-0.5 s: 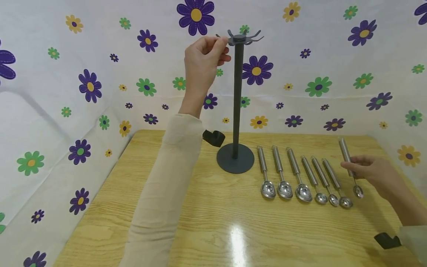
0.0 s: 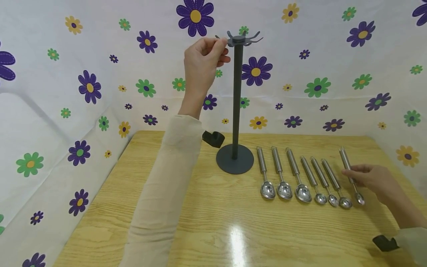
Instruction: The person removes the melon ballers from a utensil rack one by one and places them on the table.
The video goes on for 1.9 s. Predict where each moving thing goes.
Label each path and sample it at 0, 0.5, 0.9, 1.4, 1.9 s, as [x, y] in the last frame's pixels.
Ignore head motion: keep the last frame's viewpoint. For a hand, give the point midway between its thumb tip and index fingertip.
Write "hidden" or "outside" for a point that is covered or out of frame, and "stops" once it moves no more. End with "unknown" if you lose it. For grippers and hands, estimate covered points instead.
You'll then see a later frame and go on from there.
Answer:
right hand: [344, 169] [342, 177] [339, 179] [339, 179] unknown

